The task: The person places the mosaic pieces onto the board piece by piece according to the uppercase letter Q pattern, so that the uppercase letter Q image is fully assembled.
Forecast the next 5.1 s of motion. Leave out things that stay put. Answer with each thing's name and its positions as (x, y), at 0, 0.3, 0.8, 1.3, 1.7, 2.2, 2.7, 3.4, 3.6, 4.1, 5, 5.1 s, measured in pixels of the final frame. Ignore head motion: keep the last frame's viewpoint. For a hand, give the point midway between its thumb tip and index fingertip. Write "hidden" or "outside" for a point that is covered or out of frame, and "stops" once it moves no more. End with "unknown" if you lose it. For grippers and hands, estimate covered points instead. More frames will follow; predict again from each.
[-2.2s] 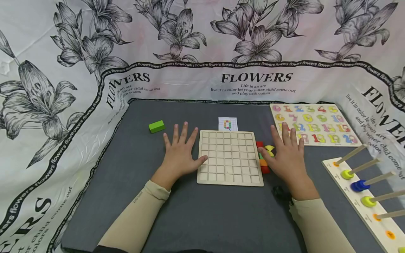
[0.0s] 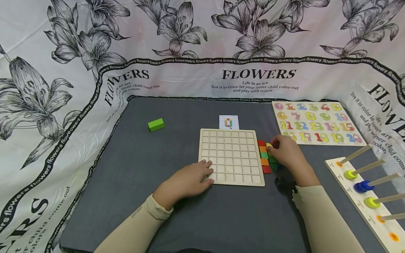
yellow quarter-circle tile: (269, 145) (268, 144) (227, 131) (220, 138) stops
red square tile: (261, 143) (261, 143) (261, 143) (261, 143) (261, 143) (261, 143) (261, 143) (261, 143) (261, 143) (253, 134) (227, 139) (227, 139)
right hand: (271, 147) (270, 144) (231, 130) (222, 136) (222, 138) (231, 128) (266, 140) (263, 142) (263, 142) (256, 133) (232, 137) (232, 137)

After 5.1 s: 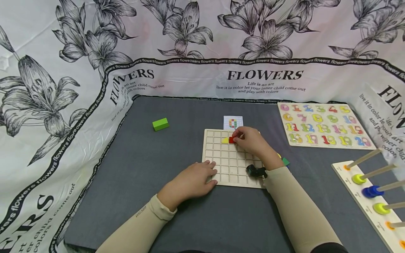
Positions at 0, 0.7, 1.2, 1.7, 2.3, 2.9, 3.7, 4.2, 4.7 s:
yellow quarter-circle tile: (279, 155) (279, 155) (279, 155) (276, 154) (274, 154) (272, 147) (239, 137) (239, 140) (239, 141)
right hand: (236, 138) (236, 139) (264, 134) (276, 155) (275, 155) (271, 146) (241, 136) stops

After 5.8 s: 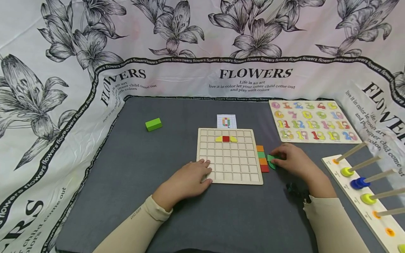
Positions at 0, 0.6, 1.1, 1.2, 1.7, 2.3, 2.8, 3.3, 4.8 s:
green square tile: (271, 158) (272, 158) (265, 149) (255, 146) (234, 144) stops
green square tile: (261, 155) (261, 155) (261, 155) (261, 155) (261, 155) (261, 155) (261, 155) (261, 155) (235, 149)
right hand: (272, 159) (272, 159) (266, 149) (258, 145) (237, 142) (236, 144) (254, 139) (267, 154) (239, 147)

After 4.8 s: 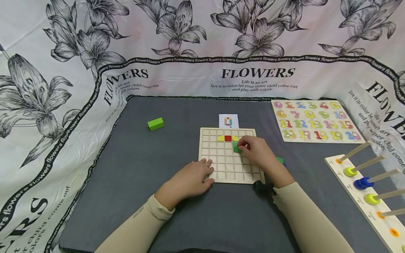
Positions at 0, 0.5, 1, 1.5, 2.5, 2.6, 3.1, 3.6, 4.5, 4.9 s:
orange square tile: (262, 148) (262, 148) (262, 148) (262, 148) (263, 148) (261, 144) (220, 141) (219, 144) stops
right hand: (241, 147) (240, 150) (239, 150) (265, 141) (266, 146) (264, 143) (225, 139) (224, 142) (236, 142) (266, 158)

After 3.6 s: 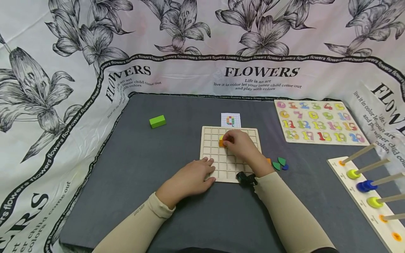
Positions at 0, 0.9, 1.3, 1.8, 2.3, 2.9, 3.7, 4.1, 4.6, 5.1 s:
orange square tile: (269, 160) (267, 161) (266, 162) (268, 162) (267, 157) (222, 147) (221, 152) stops
right hand: (226, 142) (239, 141) (269, 158) (269, 161) (268, 156) (227, 145) (225, 150) (237, 143) (284, 153) (283, 161)

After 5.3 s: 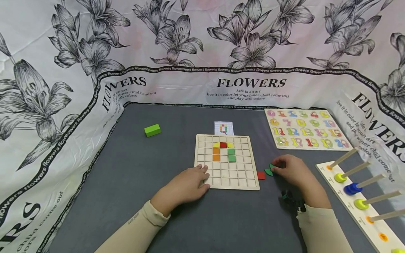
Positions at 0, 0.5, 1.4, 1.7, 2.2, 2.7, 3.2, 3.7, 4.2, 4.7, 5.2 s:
green quarter-circle tile: (271, 167) (265, 158) (215, 164) stops
red square tile: (261, 176) (261, 176) (261, 176) (261, 176) (261, 175) (261, 175) (261, 170) (226, 164) stops
right hand: (274, 167) (264, 159) (219, 163) (220, 164) (245, 160) (263, 174) (262, 169) (230, 163) (226, 165) (231, 161) (256, 163)

